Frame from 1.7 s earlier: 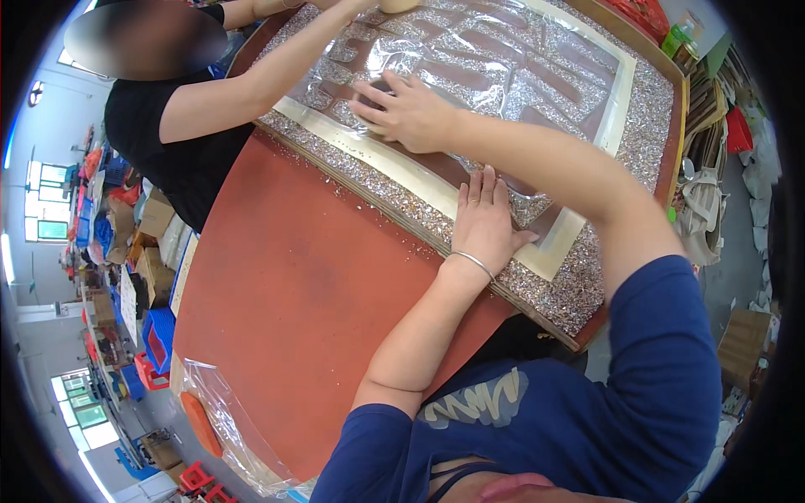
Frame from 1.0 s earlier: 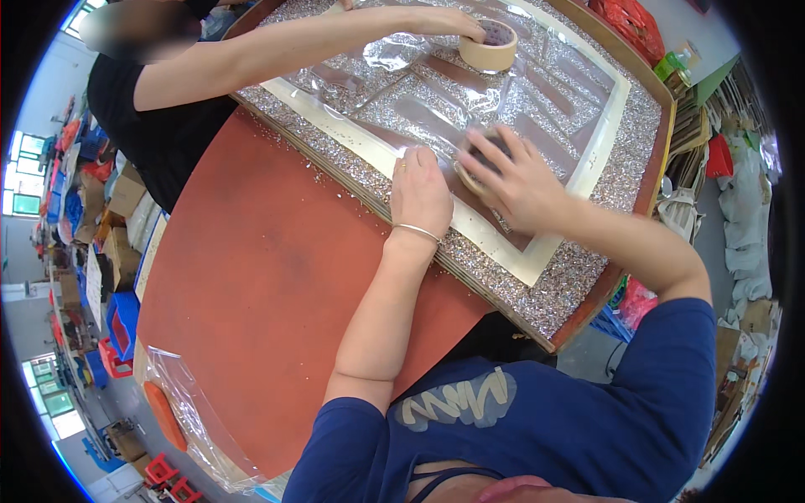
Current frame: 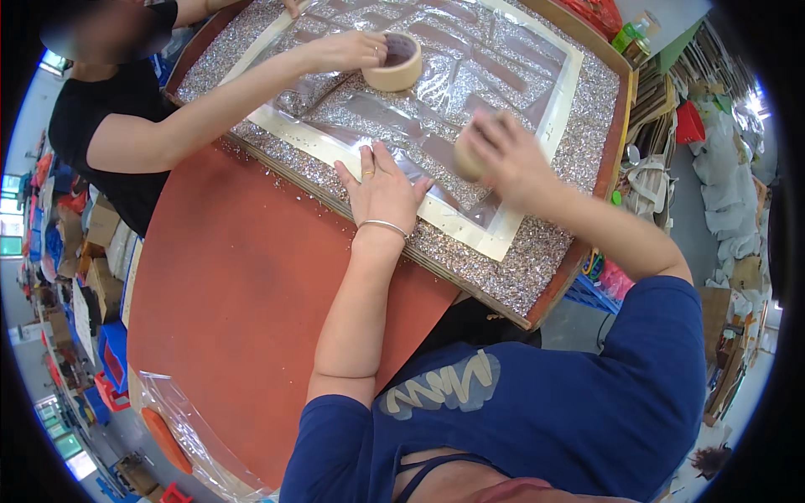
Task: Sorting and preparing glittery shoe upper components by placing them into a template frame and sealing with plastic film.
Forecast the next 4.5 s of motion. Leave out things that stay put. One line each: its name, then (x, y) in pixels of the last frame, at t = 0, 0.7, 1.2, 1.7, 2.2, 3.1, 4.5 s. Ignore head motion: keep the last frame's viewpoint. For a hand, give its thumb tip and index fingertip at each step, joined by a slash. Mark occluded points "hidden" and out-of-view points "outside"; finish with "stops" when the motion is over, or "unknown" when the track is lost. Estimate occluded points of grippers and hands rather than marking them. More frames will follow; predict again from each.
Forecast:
beige masking tape roll: (478, 148) (440, 98) (484, 146) (510, 104) (551, 52) (526, 50) (466, 45)
brown template frame with cream taped border: (415, 86) (406, 80) (424, 78) (428, 79) (434, 81) (426, 86) (410, 94)
clear film with glittery shoe upper pieces: (421, 94) (402, 80) (424, 78) (428, 79) (434, 81) (426, 86) (410, 94)
left hand: (427, 182)/(378, 144) (425, 184)/(381, 147) (428, 186)/(379, 146) (430, 187)/(412, 149) (435, 186)/(408, 152) (438, 188)/(414, 155) (440, 186)/(418, 153)
right hand: (490, 179)/(470, 140) (455, 106)/(445, 64) (490, 159)/(474, 122) (517, 122)/(507, 84) (532, 67)/(527, 39) (523, 62)/(524, 34) (473, 58)/(468, 38)

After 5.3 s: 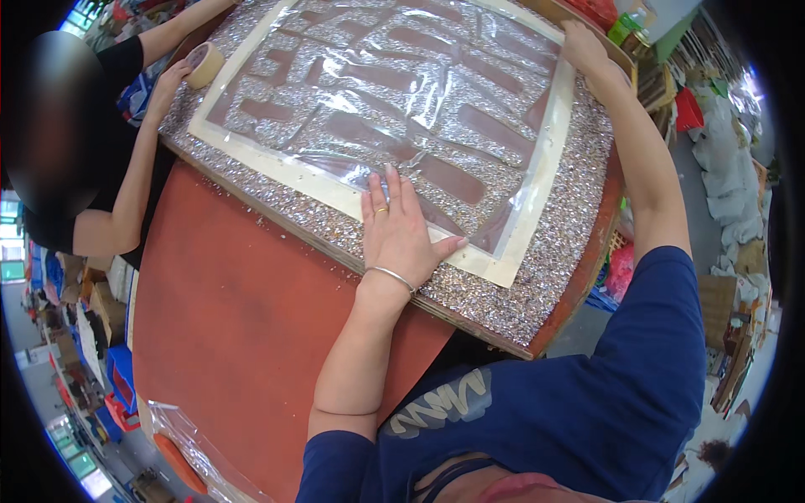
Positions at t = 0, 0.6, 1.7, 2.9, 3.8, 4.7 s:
beige masking tape roll: (560, 66) (614, 82) stops
brown template frame with cream taped border: (402, 101) (393, 104) (397, 79) (393, 68) (411, 77) outside
clear film with glittery shoe upper pieces: (402, 101) (392, 104) (396, 76) (392, 66) (410, 75) outside
left hand: (458, 240)/(402, 176) (462, 229)/(403, 171) (360, 140)/(295, 149) (482, 136)/(492, 111) (602, 239)/(577, 185) (423, 138)/(408, 122)
right hand: (574, 40)/(576, 29) (565, 36)/(570, 33) (549, 13)/(549, 11) (548, 9)/(549, 9) (550, 16)/(549, 10) unknown

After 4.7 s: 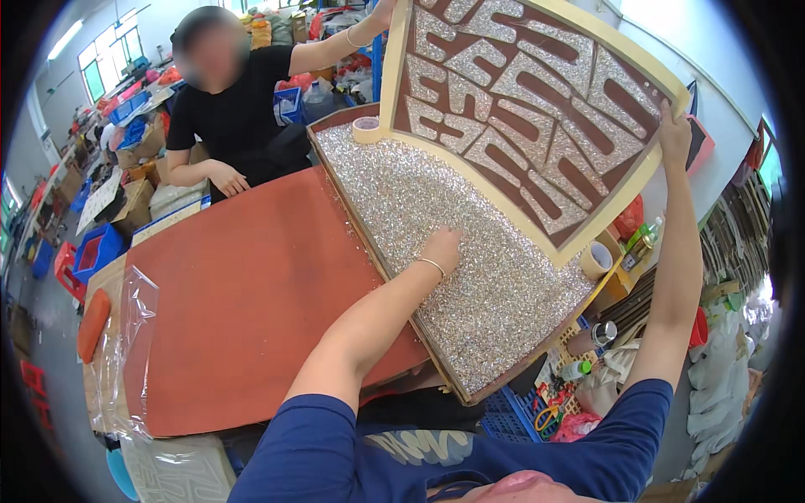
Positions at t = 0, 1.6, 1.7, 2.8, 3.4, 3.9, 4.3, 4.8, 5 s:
brown template frame with cream taped border: (522, 101) (260, 322) (264, 323) (277, 332) (259, 321) (251, 315) (260, 320) (267, 320) (259, 321)
clear film with glittery shoe upper pieces: (522, 101) (288, 308) (291, 310) (283, 309) (283, 309) (262, 309) (258, 321) (242, 338) (242, 338)
left hand: (460, 245)/(456, 234) (190, 386)/(198, 377) (192, 387)/(195, 377) outside (193, 420)/(177, 417) (191, 413)/(195, 409) (199, 414)/(202, 412) (183, 417)/(187, 420) (171, 401)/(157, 388)
right hand: (663, 101)/(666, 103) (371, 434)/(373, 432) (391, 441)/(393, 439) (411, 456)/(414, 453) (258, 449)/(237, 432) (200, 416)/(206, 415) (191, 407)/(206, 414) (230, 363)/(239, 367) (227, 381)/(233, 379)

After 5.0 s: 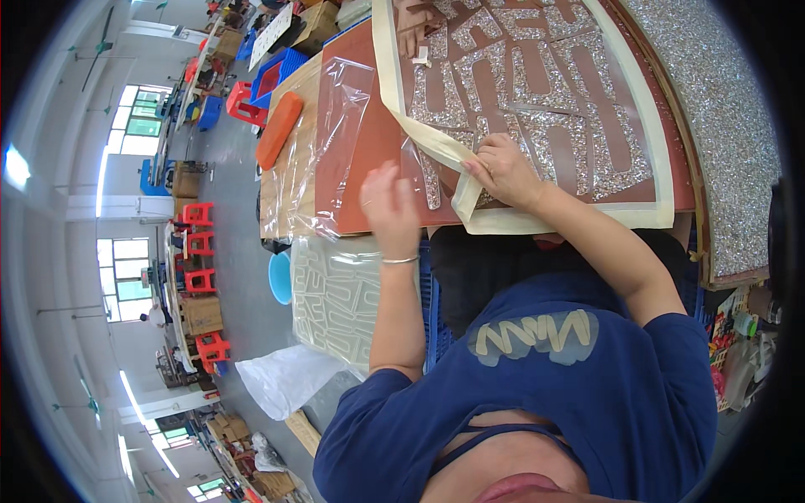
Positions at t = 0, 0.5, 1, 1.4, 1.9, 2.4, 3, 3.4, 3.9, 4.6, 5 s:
brown template frame with cream taped border: (522, 101) (535, 96) (522, 99) (521, 98) (516, 98) (543, 79) (520, 110) (520, 110) (524, 113) stops
left hand: (385, 187)/(368, 172) (447, 198)/(427, 181) (406, 190)/(390, 184) (475, 192)/(469, 180) (514, 207)/(508, 182) (536, 205)/(533, 178) (445, 313)/(445, 311) (456, 312)/(457, 311) (450, 310)/(451, 309) (439, 323)/(442, 322) (447, 308)/(451, 305)
right hand: (469, 165)/(475, 165) (513, 118)/(511, 122) (533, 145)/(524, 151) (521, 183)/(521, 182) (528, 133)/(523, 115) (602, 106)/(605, 103) (625, 183)/(625, 155) (627, 184)/(623, 165) (630, 187)/(623, 164) (626, 170)/(622, 160) (617, 193)/(617, 155)

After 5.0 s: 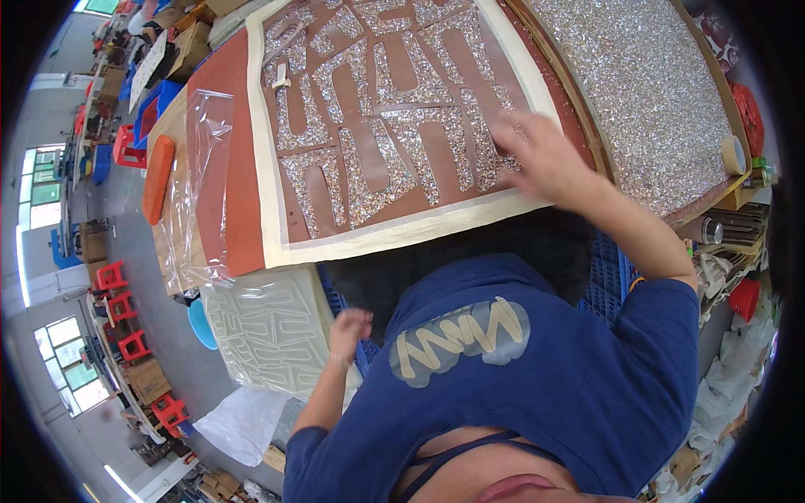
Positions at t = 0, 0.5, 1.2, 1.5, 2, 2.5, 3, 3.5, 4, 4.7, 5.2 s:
brown template frame with cream taped border: (390, 113) (390, 96) (395, 99) (398, 94) (391, 100) (384, 95) (369, 78) (376, 93) (375, 98) (366, 93) (359, 39)
left hand: (360, 319)/(363, 315) (471, 231)/(473, 196) (515, 245)/(509, 197) (509, 240)/(508, 196) (529, 249)/(506, 202) (507, 190)/(508, 172) (507, 148)/(492, 125) (495, 130)/(484, 98) (505, 131)/(486, 103) (513, 129)/(491, 100) (511, 133)/(488, 102)
right hand: (505, 173)/(498, 135) (498, 192)/(499, 186) (568, 165)/(566, 160) (540, 80)/(532, 73) (513, 110)/(498, 96) (483, 108)/(466, 84) (476, 89)/(467, 75) (509, 120)/(491, 88) (542, 137)/(519, 123) (529, 108)/(512, 97) (505, 18)/(509, 25)

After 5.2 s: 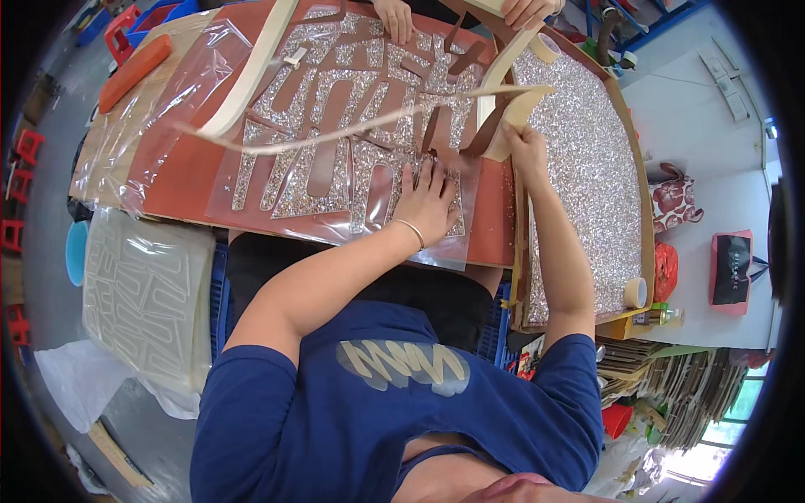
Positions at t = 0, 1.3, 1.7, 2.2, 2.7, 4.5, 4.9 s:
brown template frame with cream taped border: (377, 75) (351, 130) (344, 142) (343, 141) (337, 127) (363, 94) (336, 98)
left hand: (453, 213)/(447, 180) (350, 154)/(351, 149) (334, 156)/(316, 140) (343, 148)/(333, 130) (360, 139)/(326, 114) (284, 75)/(274, 64) (272, 96)/(263, 77)
right hand: (500, 125)/(498, 131) (481, 113)/(477, 131) (376, 143)/(375, 133) (367, 148)/(370, 142) (406, 70)/(411, 69) (330, 31)/(333, 19) (298, 19)/outside

